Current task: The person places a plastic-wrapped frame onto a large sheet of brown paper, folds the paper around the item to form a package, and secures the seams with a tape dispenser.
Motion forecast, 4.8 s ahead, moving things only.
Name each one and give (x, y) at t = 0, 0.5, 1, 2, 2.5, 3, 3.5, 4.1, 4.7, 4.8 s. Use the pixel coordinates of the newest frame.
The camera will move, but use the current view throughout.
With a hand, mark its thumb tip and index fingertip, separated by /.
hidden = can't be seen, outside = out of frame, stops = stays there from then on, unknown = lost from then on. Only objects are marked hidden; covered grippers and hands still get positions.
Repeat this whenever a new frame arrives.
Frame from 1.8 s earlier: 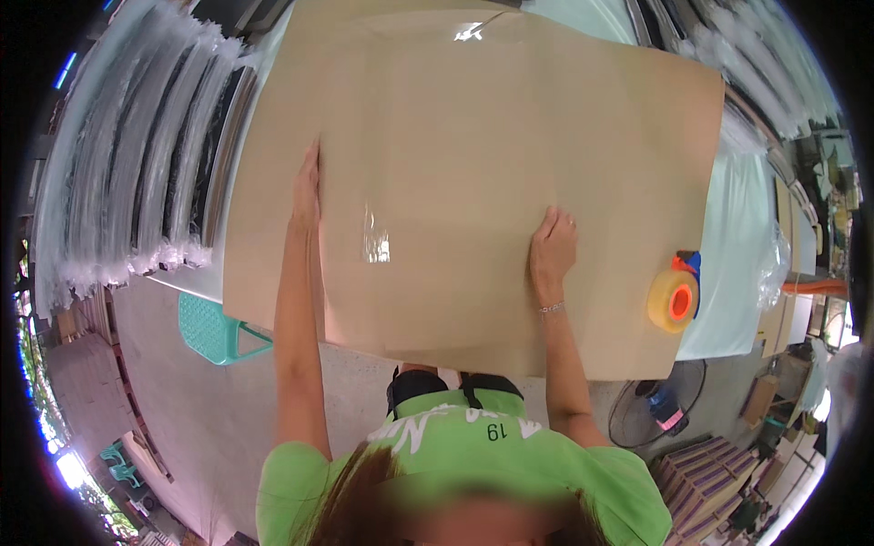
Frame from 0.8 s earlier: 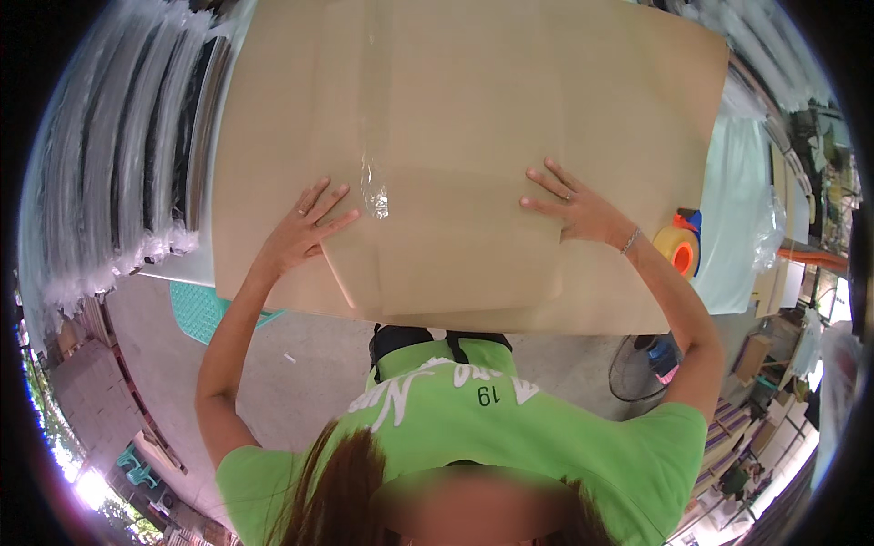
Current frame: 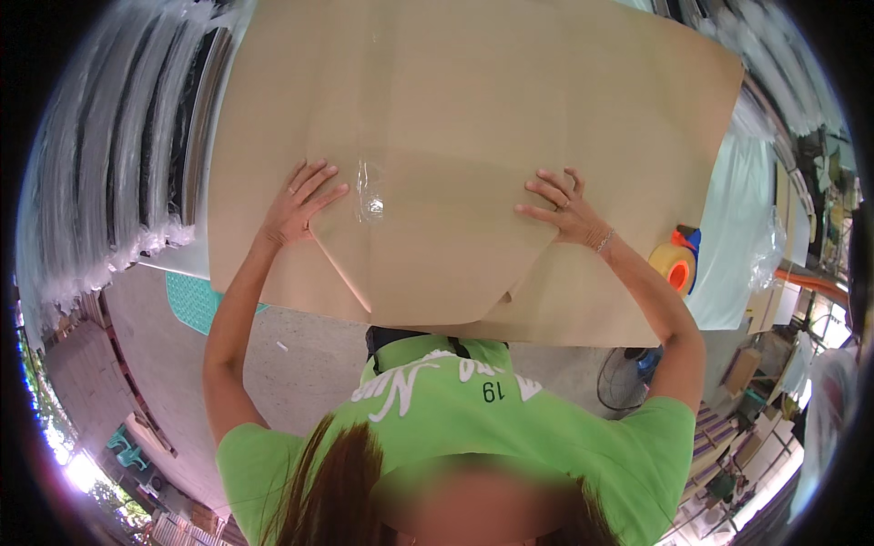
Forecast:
brown paper-wrapped package: (437, 120) (438, 125) (441, 119) (463, 135) (467, 141) (456, 137) (443, 120) stops
left hand: (335, 226)/(346, 184) (350, 244)/(315, 222) (359, 293)/(365, 249) (393, 303)/(392, 265) (338, 276)/(331, 258) (342, 294)/(344, 272) (323, 204)/(340, 218) (321, 263)/(326, 264) (460, 100)/(460, 59) (456, 140)/(457, 95)
right hand: (541, 230)/(521, 204) (531, 236)/(561, 217) (528, 278)/(518, 256) (459, 317)/(440, 271) (513, 279)/(513, 261) (472, 319)/(465, 302) (551, 206)/(530, 220) (512, 275)/(504, 288) (465, 108)/(469, 65) (466, 147)/(468, 101)

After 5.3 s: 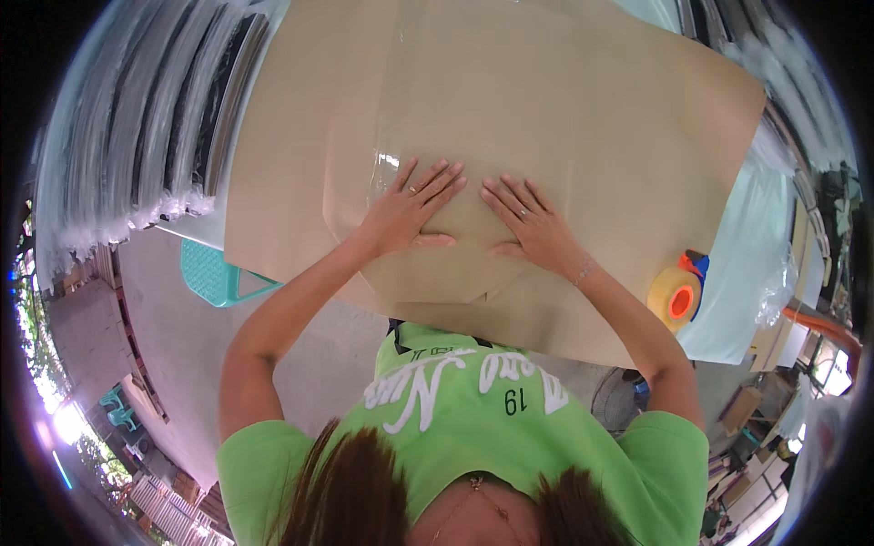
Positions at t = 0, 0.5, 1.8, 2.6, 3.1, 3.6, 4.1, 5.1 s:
left hand: (455, 237)/(463, 176) (452, 232)/(460, 181) (354, 225)/(344, 168) (367, 271)/(370, 228) (386, 256)/(402, 242) (375, 223)/(377, 221) (387, 210)/(383, 204) (422, 180)/(414, 177)
right hand: (494, 246)/(487, 190) (441, 231)/(454, 166) (477, 229)/(447, 166) (478, 228)/(445, 167) (473, 224)/(440, 170) (544, 242)/(509, 197) (558, 248)/(564, 216) (553, 245)/(551, 208)

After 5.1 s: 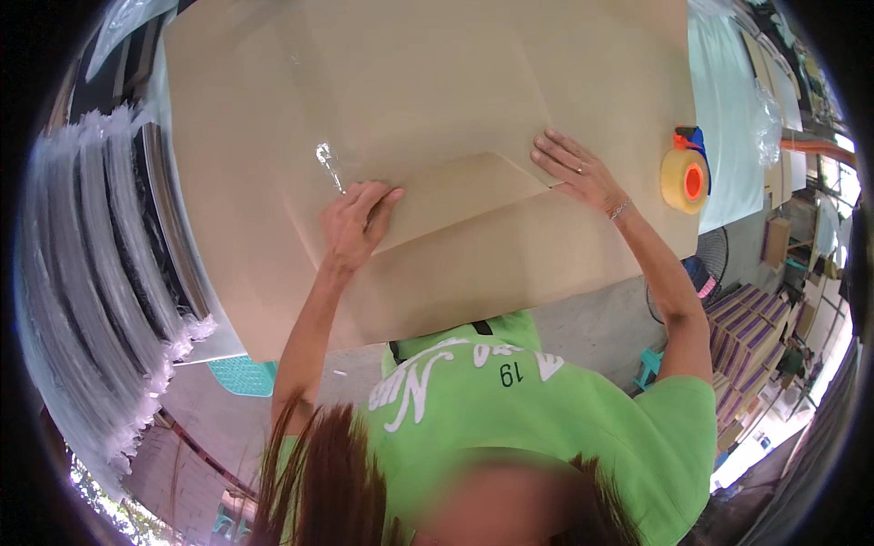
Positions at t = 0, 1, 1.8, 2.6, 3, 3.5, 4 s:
brown paper-wrapped package: (410, 116) (414, 111) (394, 110) (389, 98) (401, 89) (424, 123) (399, 118)
blue and orange tape dispenser: (686, 173) (686, 173) (686, 173) (686, 173) (686, 173) (684, 171) (609, 94)
left hand: (396, 191)/(387, 192) (390, 187)/(381, 190) (348, 249)/(366, 233) (457, 230)/(436, 190) (471, 208)/(433, 171) (446, 177)/(385, 169) (425, 164)/(370, 176)
right hand: (552, 185)/(534, 151) (535, 191)/(533, 170) (498, 162)/(514, 159) (489, 137)/(495, 109) (488, 69)/(493, 30) (692, 170)/(685, 141) (614, 79)/(583, 22)

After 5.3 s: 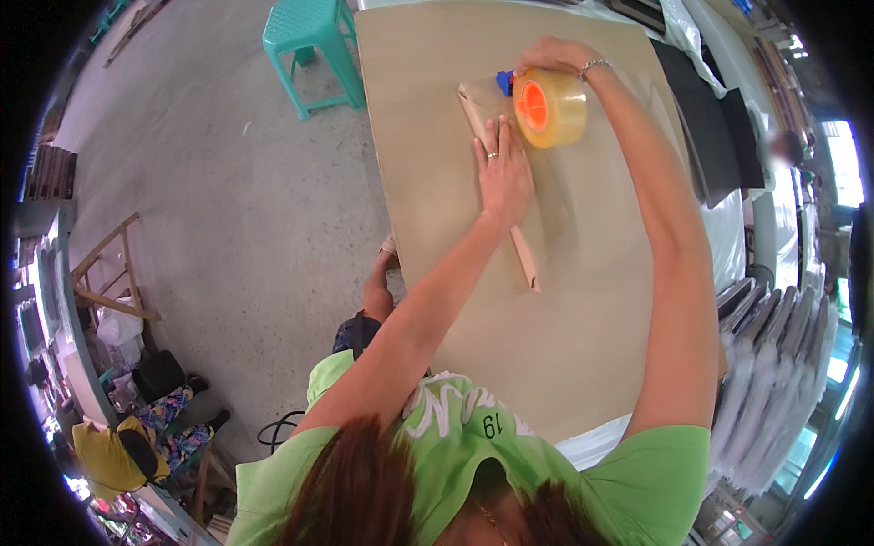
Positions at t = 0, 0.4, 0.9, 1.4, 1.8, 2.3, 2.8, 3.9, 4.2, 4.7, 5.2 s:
brown paper-wrapped package: (574, 164) (573, 165) (578, 165) (578, 170) (584, 170) (578, 170) (588, 159) (580, 158) (582, 154) (590, 152) (568, 153)
blue and orange tape dispenser: (546, 106) (563, 156) (585, 224) (589, 291) (591, 319) (595, 323) (577, 367) (563, 381) stops
left hand: (522, 153)/(509, 121) (522, 152)/(508, 121) (544, 193)/(530, 158) (543, 189)/(539, 155) (570, 211)/(578, 183) (570, 213)/(577, 184) (551, 270)/(576, 248) (492, 93)/(489, 88) (495, 91)/(493, 96) (506, 64)/(508, 91) (472, 78)/(466, 92)
right hand: (518, 72)/(527, 69) (542, 120)/(547, 119) (564, 190)/(569, 181) (586, 277)/(589, 255) (590, 320)/(596, 292) (586, 303)/(588, 284) (608, 374)/(596, 359) (573, 288)/(576, 295) (570, 278)/(566, 279) (578, 275)/(571, 265) (539, 289)/(540, 279)

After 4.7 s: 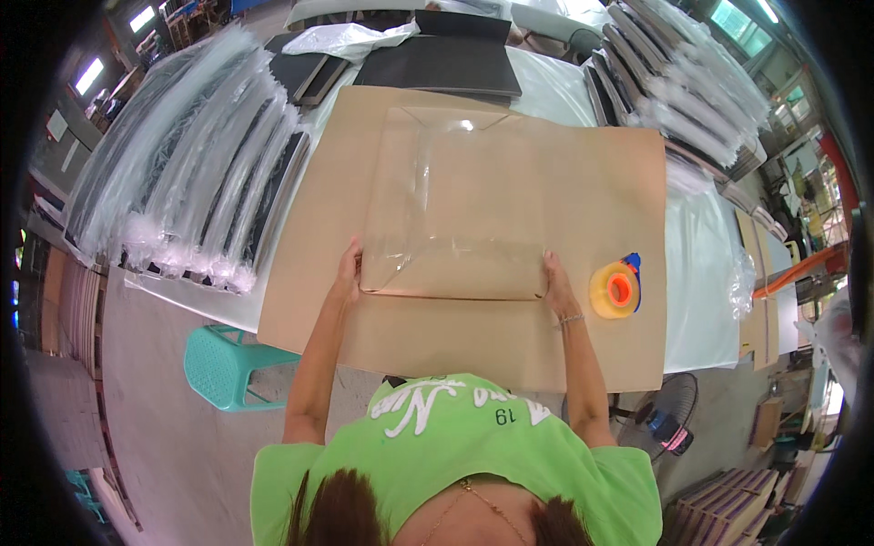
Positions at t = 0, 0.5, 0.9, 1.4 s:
brown paper-wrapped package: (457, 202) (453, 223) (465, 294) (494, 133)
left hand: (360, 237)/(380, 243) (363, 272)/(371, 280) (286, 317)/(303, 290) (302, 118)/(304, 96)
right hand: (547, 251)/(536, 252) (546, 288)/(538, 282) (643, 324)/(618, 308) (615, 186)/(612, 176)

